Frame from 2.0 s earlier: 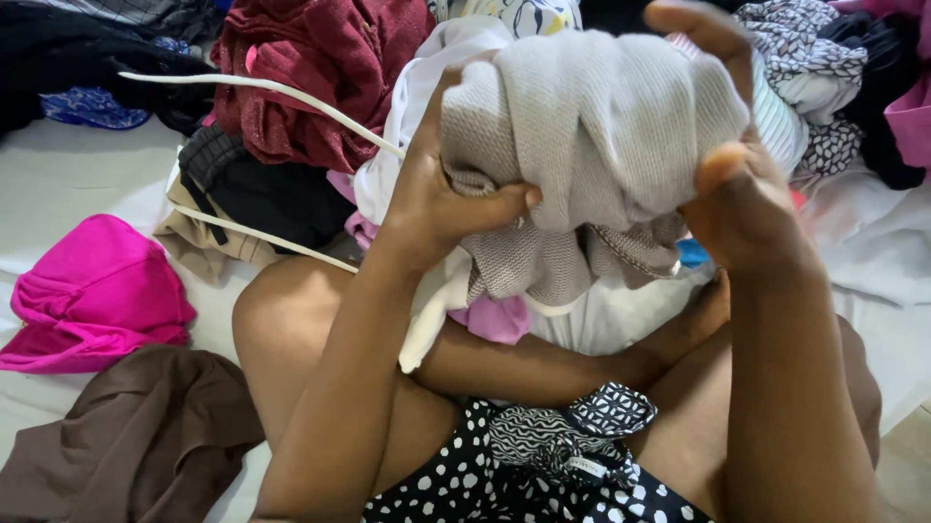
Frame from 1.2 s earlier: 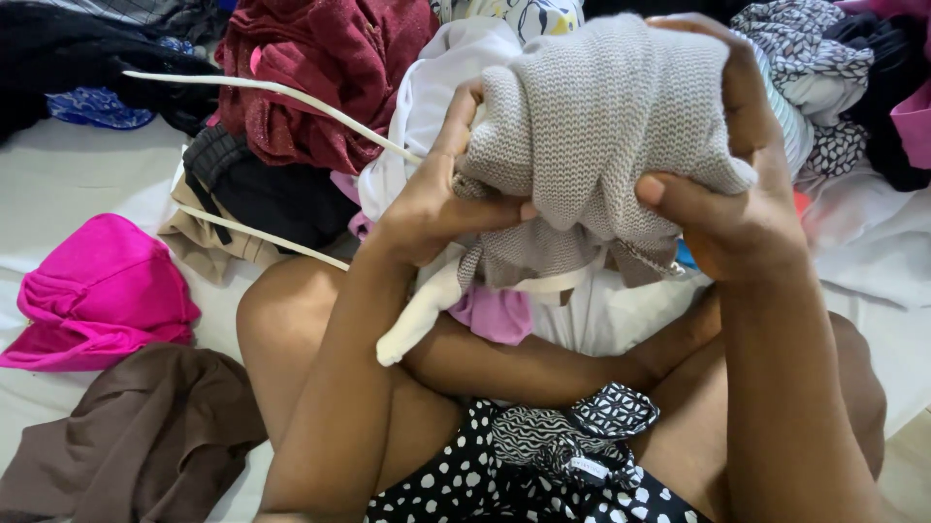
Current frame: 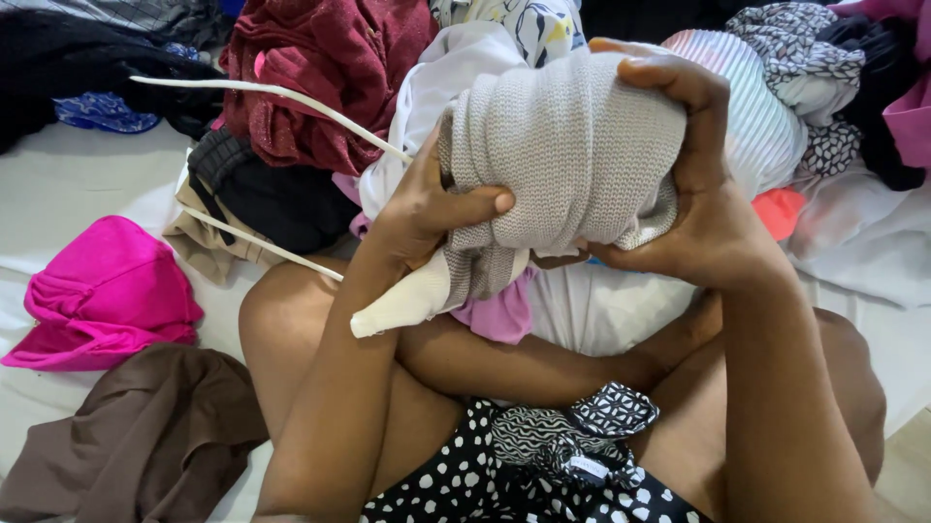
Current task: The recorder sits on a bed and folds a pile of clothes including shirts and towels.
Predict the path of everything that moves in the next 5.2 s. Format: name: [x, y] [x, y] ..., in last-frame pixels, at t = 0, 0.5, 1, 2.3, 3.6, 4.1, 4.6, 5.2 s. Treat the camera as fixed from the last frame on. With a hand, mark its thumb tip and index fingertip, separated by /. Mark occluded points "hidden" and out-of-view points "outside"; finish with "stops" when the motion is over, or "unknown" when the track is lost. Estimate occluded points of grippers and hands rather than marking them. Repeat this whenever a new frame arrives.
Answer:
grey knit garment: [560, 160] [570, 178] [576, 174] [680, 254] [637, 268] [637, 278] [641, 282] [637, 288]
left hand: [506, 206]/[491, 103] [524, 249]/[497, 99] [540, 277]/[509, 93] [629, 353]/[582, 157] [627, 320]/[575, 206] [625, 329]/[579, 221] [604, 326]/[629, 246] [599, 328]/[628, 239]
right hand: [581, 251]/[639, 75] [587, 289]/[650, 66] [585, 256]/[634, 96] [672, 344]/[763, 181] [652, 312]/[656, 226] [654, 322]/[654, 236] [644, 323]/[653, 236] [655, 320]/[655, 241]

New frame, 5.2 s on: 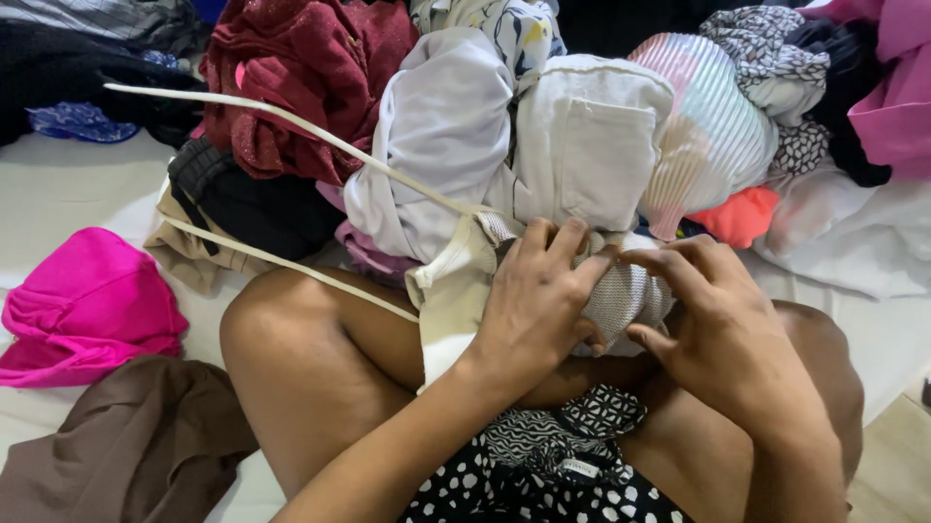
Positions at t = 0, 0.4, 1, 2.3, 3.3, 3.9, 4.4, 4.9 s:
left hand: [587, 336]/[613, 248] [586, 328]/[605, 246] [593, 335]/[594, 257] [592, 342]/[581, 257] [271, 324]/[213, 254] [126, 328]/[57, 279] [66, 319]/outside [95, 317]/[3, 297]
right hand: [641, 327]/[639, 250] [624, 324]/[617, 262] [621, 325]/[610, 267] [609, 306]/[605, 256] [247, 280]/[216, 234] [89, 295]/[57, 265] [62, 302]/[36, 261] [68, 298]/[108, 224]

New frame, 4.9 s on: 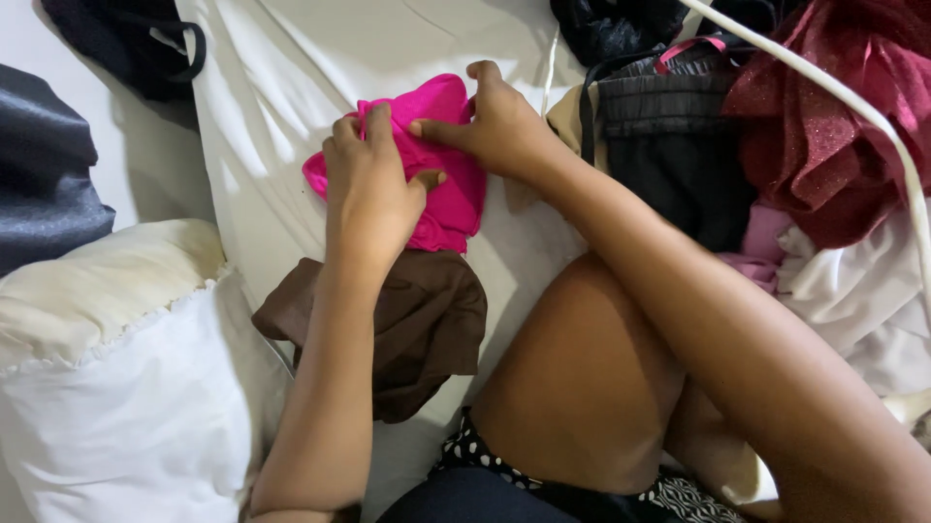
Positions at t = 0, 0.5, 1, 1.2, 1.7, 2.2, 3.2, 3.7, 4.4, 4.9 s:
bright pink ribbed top: [419, 163] [442, 169] [498, 136] [544, 133] [731, 224] outside outside outside outside outside
left hand: [441, 175]/[381, 104] [465, 180]/[384, 95] [499, 126]/[428, 73] [507, 114]/[461, 93] [731, 154]/[700, 113] outside/[915, 151] outside outside outside outside
right hand: [419, 135]/[475, 67] [435, 120]/[441, 109] [530, 57]/[509, 40] [591, 42]/[561, 23] [851, 110]/[775, 64] outside outside outside outside outside

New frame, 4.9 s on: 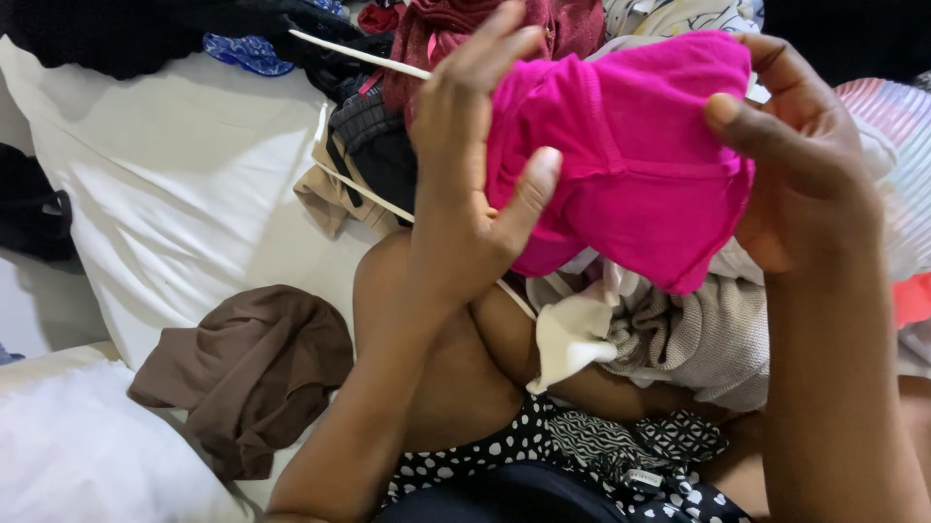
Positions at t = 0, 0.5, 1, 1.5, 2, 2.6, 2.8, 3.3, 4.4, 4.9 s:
bright pink ribbed top: [618, 160] [594, 145] [565, 142] [589, 145] [642, 154] [606, 148] [606, 141] [635, 137] [620, 129] [639, 188]
left hand: [549, 161]/[512, 72] [588, 124]/[553, 85] [508, 103]/[500, 59] [538, 115]/[516, 66] [591, 191]/[572, 34] [557, 64]/[579, 13] [531, 17]/outside [573, 126]/outside [555, 158]/outside [594, 134]/[583, 54]
right hand: [717, 104]/[723, 48] [776, 112]/[690, 76] [674, 139]/[653, 114] [735, 90]/[709, 90] [836, 56]/[778, 71] [878, 59]/[775, 97] [782, 134]/[704, 54] [738, 104]/[749, 44] [715, 158]/[748, 115] [734, 103]/[782, 86]

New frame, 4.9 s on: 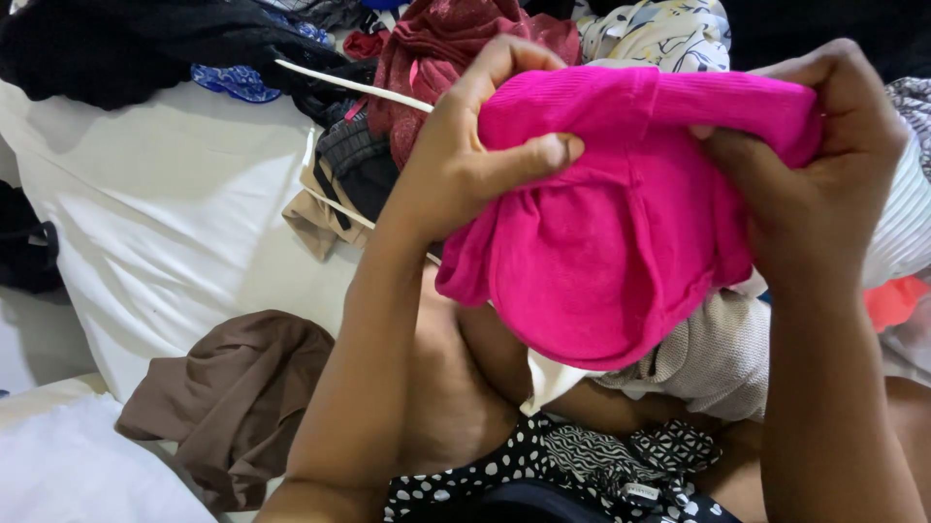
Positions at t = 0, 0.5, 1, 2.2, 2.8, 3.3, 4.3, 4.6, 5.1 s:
bright pink ribbed top: [618, 203] [615, 198] [570, 116] [573, 99] [591, 108] [583, 123] [572, 135] [549, 143] [542, 138]
left hand: [573, 154]/[559, 78] [580, 204]/[566, 99] [523, 112]/[480, 47] [520, 131]/[506, 86] [507, 148]/[506, 114] [495, 124]/[518, 88] [475, 146]/[503, 112] [490, 132]/[499, 95] [487, 114]/[479, 86]
right hand: [704, 122]/[746, 106] [677, 112]/[722, 84] [735, 105]/[730, 98] [639, 190]/[621, 148] [530, 220]/[558, 97] [563, 218]/[537, 174] [596, 172]/[604, 132] [608, 113]/[584, 111] [606, 95]/[575, 89]

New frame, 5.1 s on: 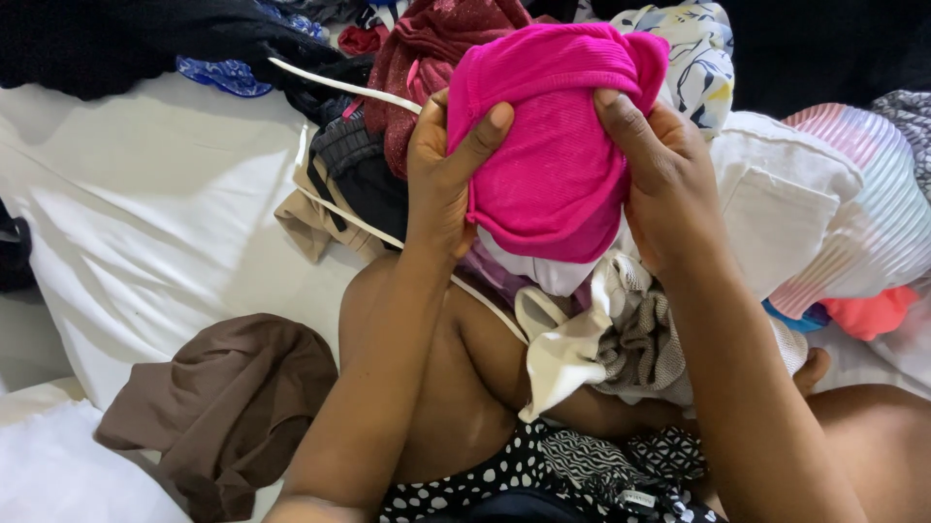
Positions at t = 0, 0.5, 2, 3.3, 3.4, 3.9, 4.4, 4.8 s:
bright pink ribbed top: [553, 138] [557, 134] [580, 139] [587, 139] [589, 138] [598, 137] [613, 129] [606, 134]
left hand: [498, 112]/[488, 83] [500, 96]/[502, 83] [554, 156]/[526, 85] [551, 174]/[523, 81] [558, 224]/[520, 82] [579, 218]/[527, 64] [515, 106]/[540, 115] [562, 148]/[555, 122]
right hand: [620, 96]/[586, 88] [633, 89]/[594, 95] [662, 92]/[617, 108] [668, 88]/[622, 105] [674, 89]/[628, 105] [687, 88]/[638, 93] [710, 109]/[664, 119] [704, 94]/[652, 99]

